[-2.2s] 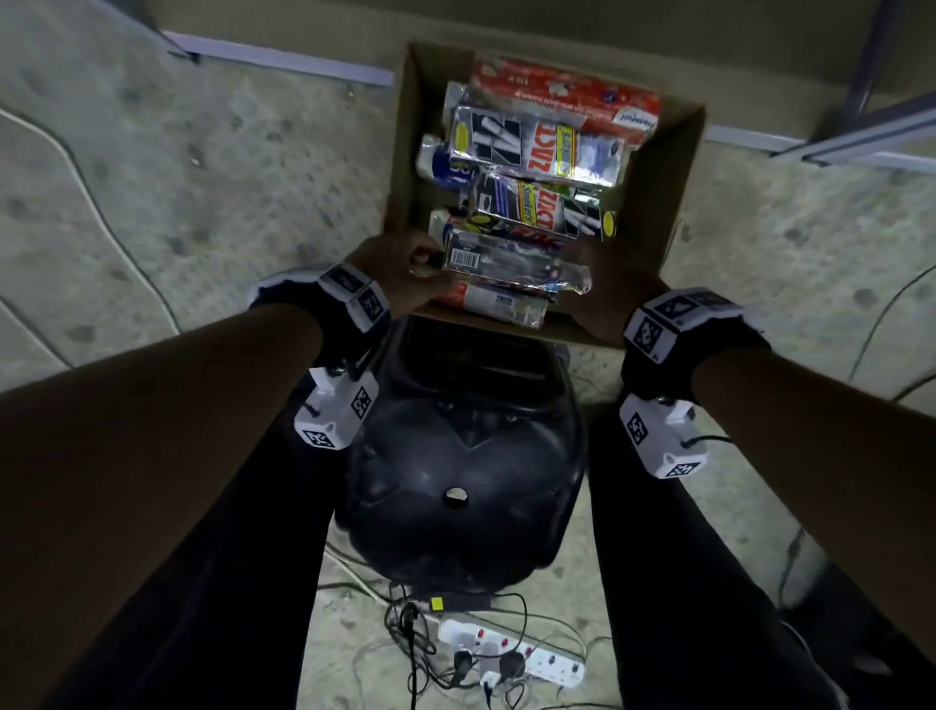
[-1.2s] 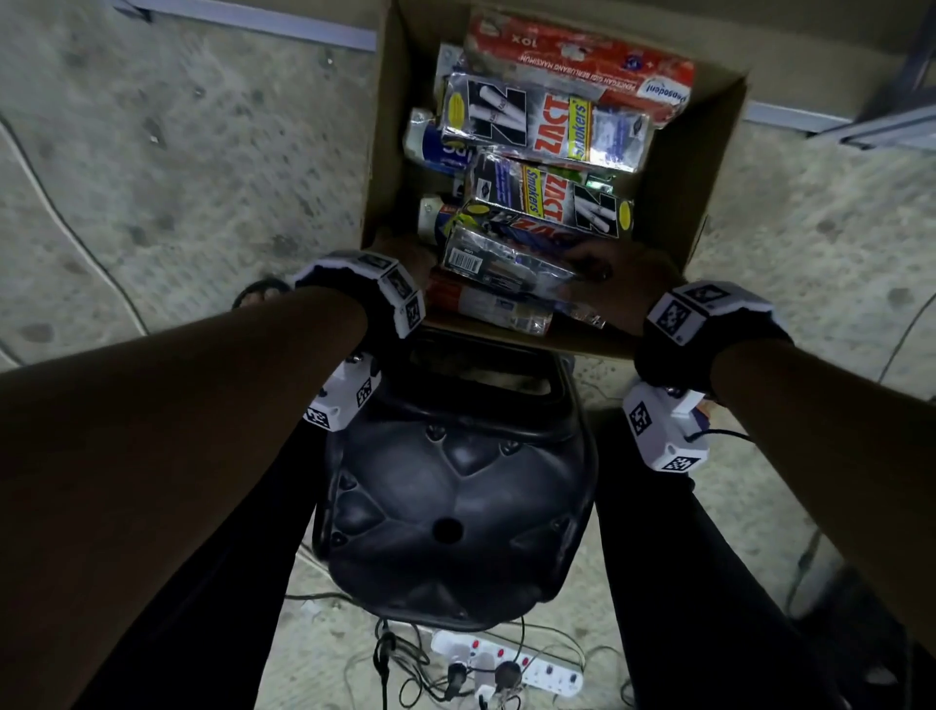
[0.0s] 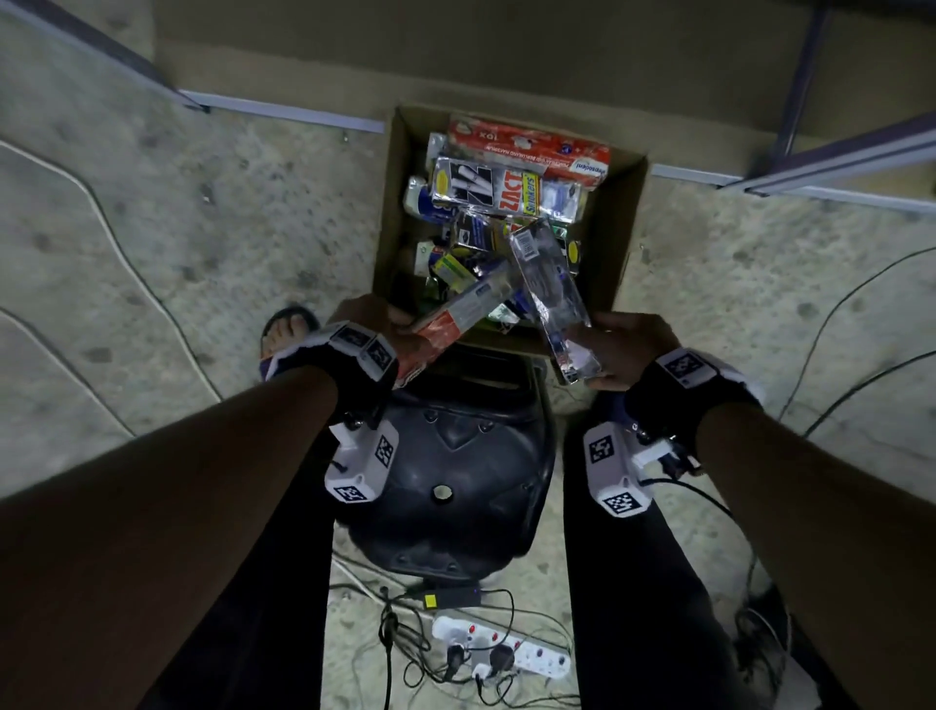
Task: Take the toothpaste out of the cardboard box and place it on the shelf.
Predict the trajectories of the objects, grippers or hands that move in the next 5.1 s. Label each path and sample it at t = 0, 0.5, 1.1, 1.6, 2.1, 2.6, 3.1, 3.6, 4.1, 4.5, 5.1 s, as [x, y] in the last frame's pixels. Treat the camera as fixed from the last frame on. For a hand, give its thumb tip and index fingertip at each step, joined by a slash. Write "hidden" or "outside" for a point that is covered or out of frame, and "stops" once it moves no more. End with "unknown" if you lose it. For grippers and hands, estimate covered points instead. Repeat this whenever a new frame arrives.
red and white toothpaste box: [455, 319] [461, 276] [461, 286] [461, 288] [458, 289] [449, 286] [419, 323] hidden hidden hidden hidden
dark Zact toothpaste box: [554, 300] [540, 289] [536, 298] [536, 297] [540, 297] [559, 299] [624, 315] hidden hidden hidden hidden
left hand: [441, 337]/[419, 337] [462, 321]/[445, 306] [462, 326]/[451, 311] [473, 301]/[454, 277] [467, 302]/[457, 282] [453, 306]/[443, 276] [440, 343]/[421, 284] unknown
right hand: [560, 330]/[568, 328] [538, 319]/[542, 312] [531, 322]/[533, 334] [512, 298]/[544, 287] [521, 306]/[551, 284] [531, 327]/[571, 281] [585, 373]/[647, 299] unknown

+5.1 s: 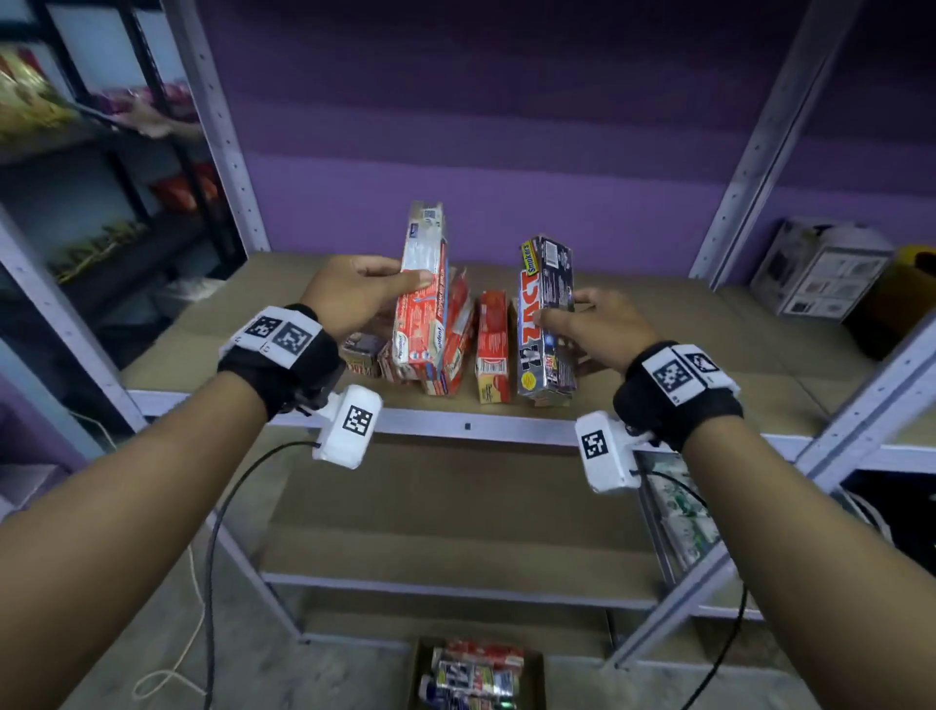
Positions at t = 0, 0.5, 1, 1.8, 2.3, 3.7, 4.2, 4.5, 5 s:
red and white toothpaste box: [423, 290] [384, 305] [395, 307] [391, 300] [391, 300] hidden hidden hidden hidden
dark Zact toothpaste box: [546, 319] [530, 321] [519, 330] [521, 327] [521, 327] hidden hidden hidden hidden
left hand: [430, 275]/[424, 280] [385, 279]/[379, 295] [396, 286]/[387, 275] [457, 344]/[458, 326] [468, 461]/[474, 443] [438, 689]/[431, 692] [439, 689]/[435, 674] [448, 664]/[450, 649] [454, 665]/[451, 649]
right hand: [535, 315]/[550, 315] [513, 310]/[531, 290] [496, 315]/[518, 294] [529, 356]/[533, 347] [536, 457]/[537, 438] outside/[513, 709] outside/[508, 705] outside/[504, 704] outside/[500, 701]

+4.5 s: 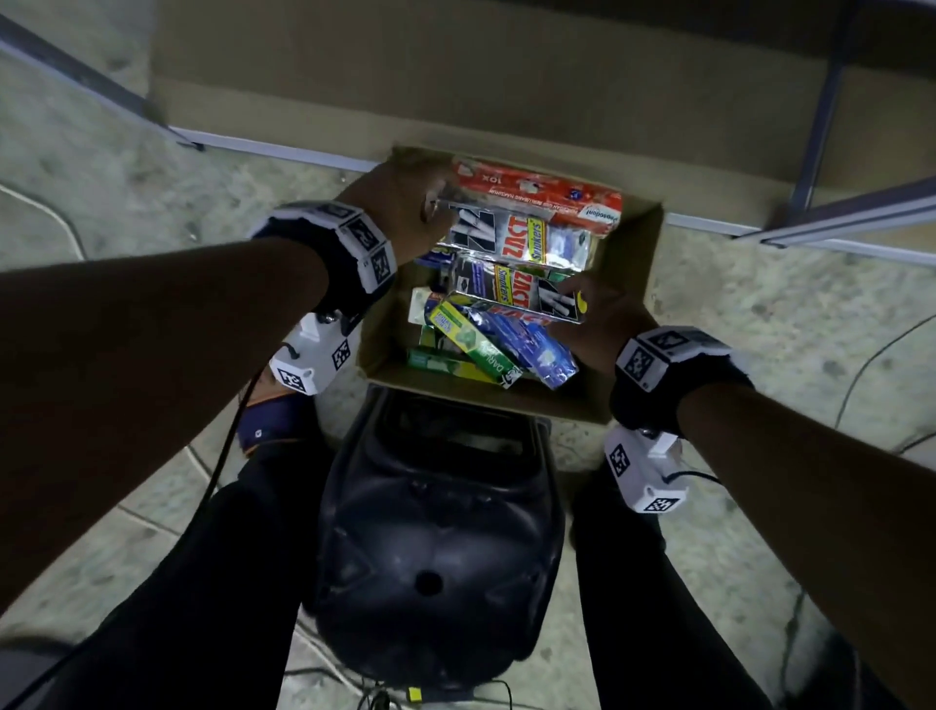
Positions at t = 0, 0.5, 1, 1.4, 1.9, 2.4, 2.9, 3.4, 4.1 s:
red Pepsodent toothpaste box: [534, 193] [538, 195] [536, 196] [534, 198] [496, 192] [464, 296] [474, 341] [472, 338] [468, 346]
dark Zact toothpaste box: [516, 288] [511, 287] [508, 292] [514, 301] [539, 322] [527, 345] [528, 354] [530, 351] [539, 354]
left hand: [452, 211]/[461, 181] [468, 214]/[465, 183] [473, 214]/[478, 182] [474, 199]/[481, 184] [441, 201]/[454, 200] [433, 369]/[428, 350] [447, 399]/[434, 400] [477, 352]/[464, 336] [479, 351]/[471, 330]
right hand: [549, 324]/[562, 288] [537, 325]/[552, 279] [539, 331]/[537, 279] [550, 339]/[544, 294] [554, 357]/[561, 334] [520, 370]/[527, 363] [516, 383]/[519, 371] [511, 347]/[537, 339] [519, 358]/[537, 342]

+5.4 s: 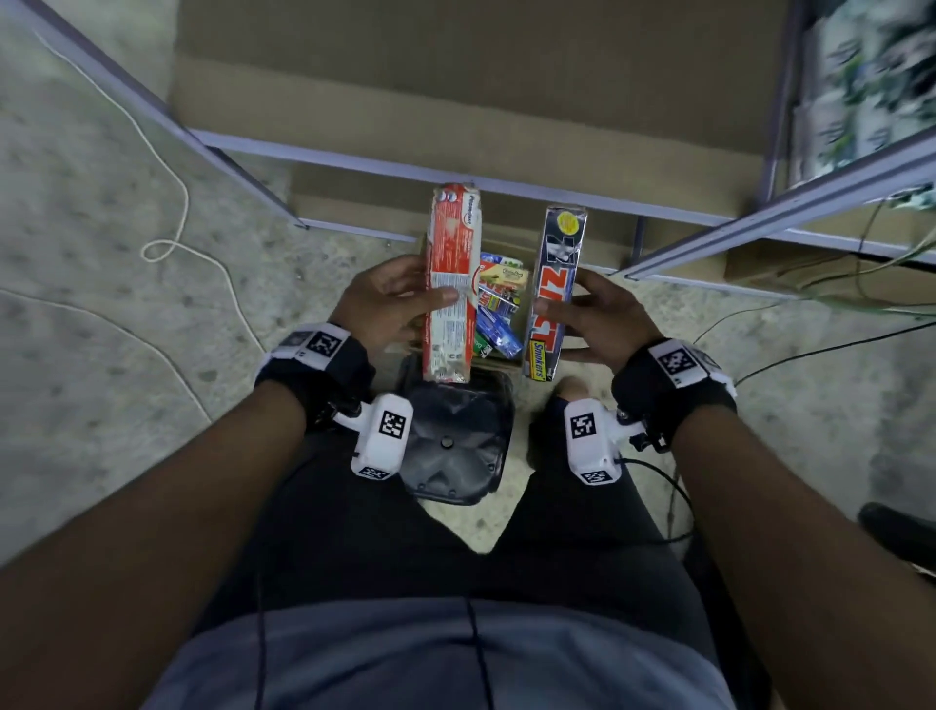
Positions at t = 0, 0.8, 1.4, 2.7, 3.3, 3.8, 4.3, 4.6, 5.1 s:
red Pepsodent toothpaste box: [452, 283] outside hidden hidden hidden hidden hidden hidden hidden
dark Zact toothpaste box: [554, 293] outside hidden hidden hidden hidden hidden hidden hidden
left hand: [453, 296]/[447, 268] outside unknown
right hand: [533, 302]/[542, 280] outside unknown

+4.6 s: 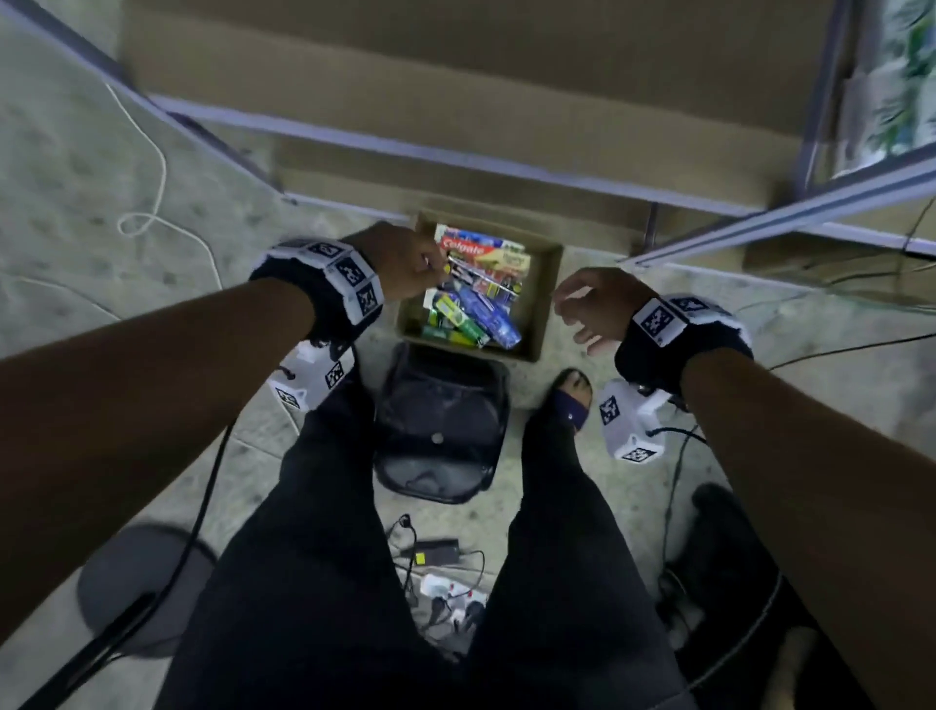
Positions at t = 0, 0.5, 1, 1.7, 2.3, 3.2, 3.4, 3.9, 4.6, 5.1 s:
shiny Zact Smokers toothpaste box: [481, 274] [481, 274] [478, 272] [480, 272] [468, 275] [460, 277] [466, 278] [470, 280] [471, 284] [462, 284]
red and cream Colgate toothpaste box: [484, 255] [484, 255] [478, 258] [479, 257] [482, 255] [485, 268] [484, 268] [483, 265] [488, 271] [488, 273]
left hand: [448, 272]/[441, 273] [448, 278]/[438, 276] [461, 264]/[436, 265] [465, 261]/[452, 271] [452, 259]/[445, 257] [463, 250]/[457, 253] [467, 260]/[459, 256] [473, 292]/[462, 278] [468, 300]/[460, 282] [458, 299]/[452, 281]
right hand: [555, 301]/[549, 301] [522, 292]/[520, 293] [516, 276]/[526, 260] [512, 269]/[524, 261] [511, 278]/[513, 271] [502, 323]/[502, 319] [505, 318]/[504, 319] [490, 287]/[499, 279] [496, 302]/[502, 289] [496, 302]/[502, 287]

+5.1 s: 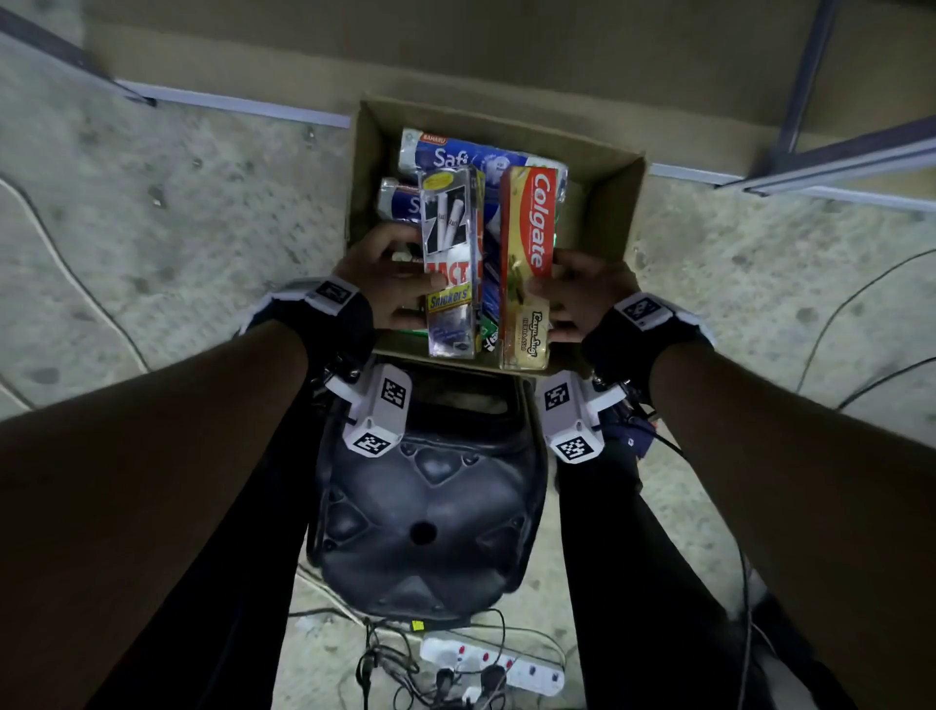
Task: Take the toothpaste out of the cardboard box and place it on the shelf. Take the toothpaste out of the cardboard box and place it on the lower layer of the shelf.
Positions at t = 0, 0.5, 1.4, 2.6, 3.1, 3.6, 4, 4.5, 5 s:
shiny Zact Smokers toothpaste box: [450, 263] [436, 297] hidden hidden hidden hidden hidden hidden hidden
red and cream Colgate toothpaste box: [528, 268] [567, 307] hidden hidden hidden hidden hidden hidden hidden
left hand: [447, 283]/[432, 247] [426, 332]/[400, 271] unknown
right hand: [519, 284]/[529, 253] [568, 344]/[584, 303] unknown

